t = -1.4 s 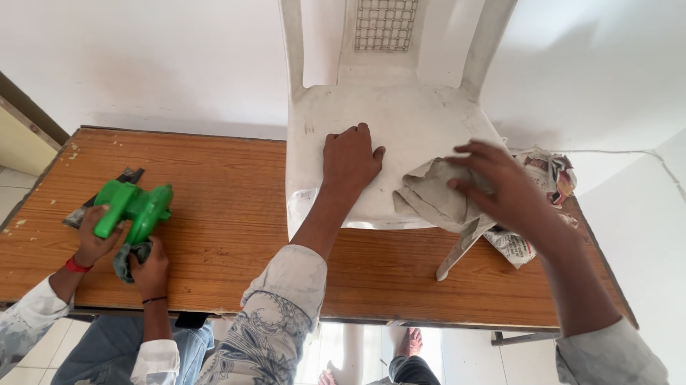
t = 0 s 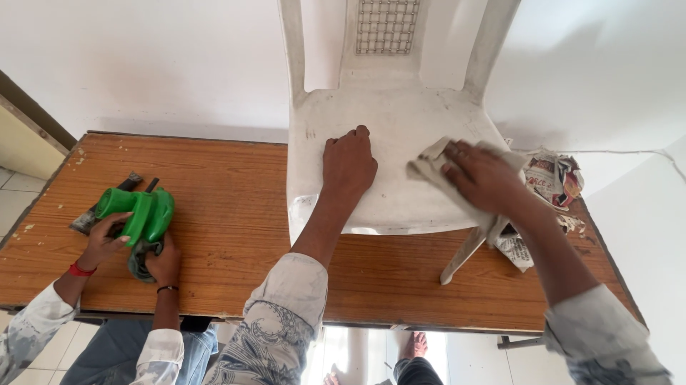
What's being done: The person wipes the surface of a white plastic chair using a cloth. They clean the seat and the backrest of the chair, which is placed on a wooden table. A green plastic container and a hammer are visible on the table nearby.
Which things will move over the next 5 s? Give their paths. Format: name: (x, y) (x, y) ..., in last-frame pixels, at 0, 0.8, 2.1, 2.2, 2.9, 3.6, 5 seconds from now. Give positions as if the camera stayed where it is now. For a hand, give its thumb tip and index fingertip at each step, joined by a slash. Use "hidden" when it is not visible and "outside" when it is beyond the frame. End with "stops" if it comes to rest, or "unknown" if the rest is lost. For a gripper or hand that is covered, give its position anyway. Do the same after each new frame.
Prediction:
beige cleaning cloth: (463, 180) (461, 137) (438, 128) (450, 139) (487, 22) outside outside
left hand: (359, 156)/(364, 146) (370, 157)/(374, 144) (384, 148)/(363, 134) (381, 149)/(362, 140) (374, 153)/(365, 147) (381, 157)/(368, 145) (386, 156)/(376, 146)
right hand: (446, 171)/(446, 149) (442, 132)/(447, 109) (426, 138)/(419, 116) (440, 147)/(425, 131) (484, 31)/(475, 7) outside outside

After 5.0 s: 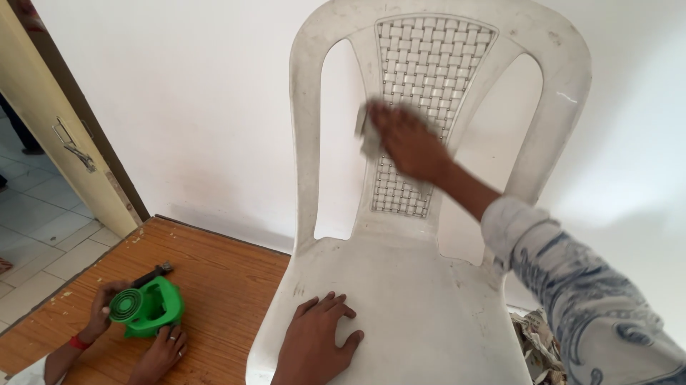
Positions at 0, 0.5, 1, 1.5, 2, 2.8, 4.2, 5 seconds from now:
beige cleaning cloth: (388, 130) (406, 86) (293, 91) (318, 243) (435, 92) (388, 160) (397, 340) outside
left hand: (356, 337)/(351, 317) (357, 336)/(351, 317) (356, 335)/(351, 317) (355, 331)/(349, 314) (356, 329)/(350, 306) (354, 325)/(348, 311) (345, 328)/(348, 317) (313, 325)/(322, 289)
right hand: (388, 143)/(375, 105) (417, 83)/(408, 42) (286, 95)/(293, 47) (341, 266)/(309, 255) (433, 119)/(435, 87) (388, 172)/(389, 130) (420, 316)/(412, 310) outside/(348, 365)

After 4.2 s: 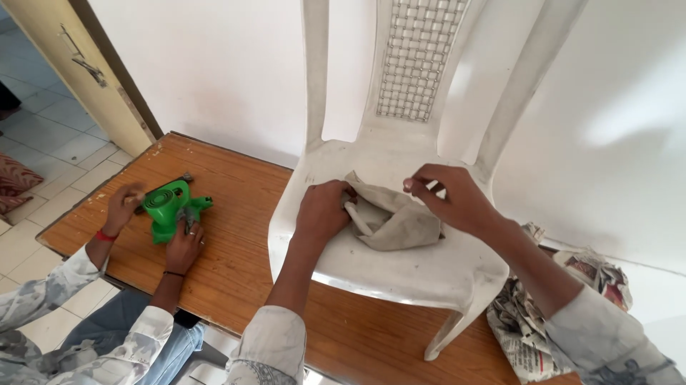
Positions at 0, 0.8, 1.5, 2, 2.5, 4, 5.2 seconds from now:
beige cleaning cloth: (392, 217) (353, 246) (338, 269) (371, 245) (393, 238) (414, 231) (425, 225)
left hand: (350, 207)/(353, 199) (324, 205)/(332, 176) (334, 204)/(339, 194) (354, 213)/(343, 191) (353, 217)/(342, 190) (353, 215)/(346, 195) (357, 213)/(346, 200)
right hand: (412, 189)/(406, 187) (348, 263)/(352, 233) (320, 274)/(331, 242) (364, 256)/(378, 233) (380, 245)/(394, 233) (406, 242)/(415, 238) (422, 237)/(435, 217)

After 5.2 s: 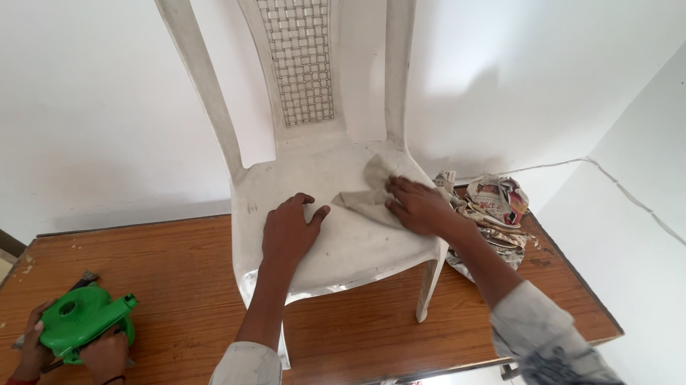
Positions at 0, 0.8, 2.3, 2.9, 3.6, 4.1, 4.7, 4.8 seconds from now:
beige cleaning cloth: (384, 195) (381, 206) (292, 221) (331, 238) (296, 256) (412, 228) (301, 233) (326, 229)
left hand: (326, 210)/(309, 204) (323, 203)/(306, 205) (311, 231)/(285, 210) (342, 249)/(321, 228) (301, 279)/(291, 255) (432, 263)/(424, 224) (319, 244)/(293, 222) (349, 240)/(315, 218)
right hand: (387, 205)/(387, 185) (380, 211)/(385, 190) (396, 189)/(392, 184) (395, 192)/(392, 185) (396, 190)/(396, 184) (406, 167)/(398, 185) (397, 177)/(390, 192) (397, 177)/(391, 184)

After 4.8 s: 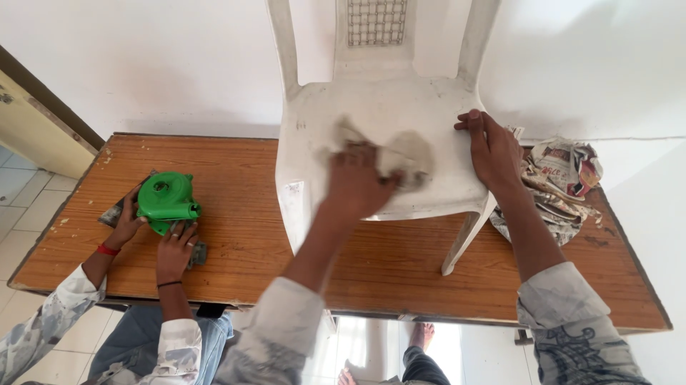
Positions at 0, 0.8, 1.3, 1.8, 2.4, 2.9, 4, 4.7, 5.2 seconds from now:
beige cleaning cloth: (382, 158) (434, 157) (425, 147) (417, 107) (420, 88) (341, 122) (427, 163) (411, 182) (439, 150)
left hand: (404, 172)/(371, 145) (358, 154)/(363, 121) (364, 153)/(361, 113) (362, 152)/(348, 103) (370, 112)/(339, 92) (357, 104)/(323, 91) (363, 111)/(345, 113) (371, 118)/(362, 131) (373, 121)/(364, 135)
right hand: (474, 110)/(461, 120) (409, 170)/(416, 148) (409, 165)/(399, 146) (407, 120)/(412, 94) (390, 96)/(416, 67) (341, 160)/(325, 124) (410, 171)/(410, 161) (380, 207)/(385, 174) (414, 155)/(418, 158)

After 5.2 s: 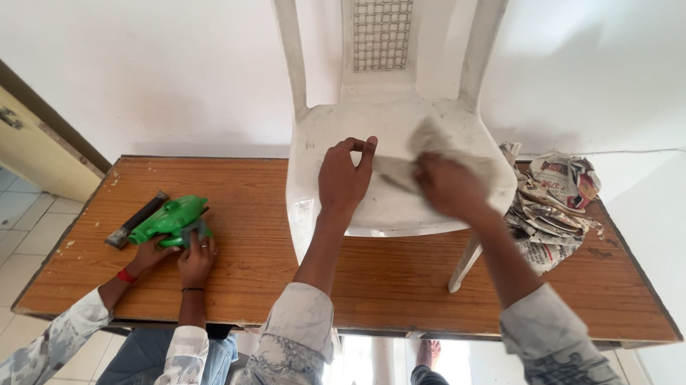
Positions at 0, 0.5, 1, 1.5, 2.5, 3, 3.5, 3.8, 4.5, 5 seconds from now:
beige cleaning cloth: (439, 167) (406, 196) (351, 200) (320, 161) (321, 126) (367, 166) (308, 175) (320, 267) (372, 184) (412, 188)
left hand: (374, 140)/(366, 153) (426, 183)/(421, 171) (384, 202)/(361, 177) (336, 154)/(326, 137) (341, 129)/(338, 121) (392, 185)/(391, 173) (319, 186)/(317, 165) (322, 278)/(321, 264) (411, 186)/(408, 175) (339, 142)/(339, 133)
right hand: (415, 172)/(419, 175) (461, 149)/(464, 143) (453, 152)/(454, 144) (446, 158)/(449, 149) (451, 164)/(451, 157) (451, 163)/(453, 157) (453, 157)/(455, 154) (451, 158)/(455, 155) (460, 151)/(462, 149) (469, 129)/(451, 144)

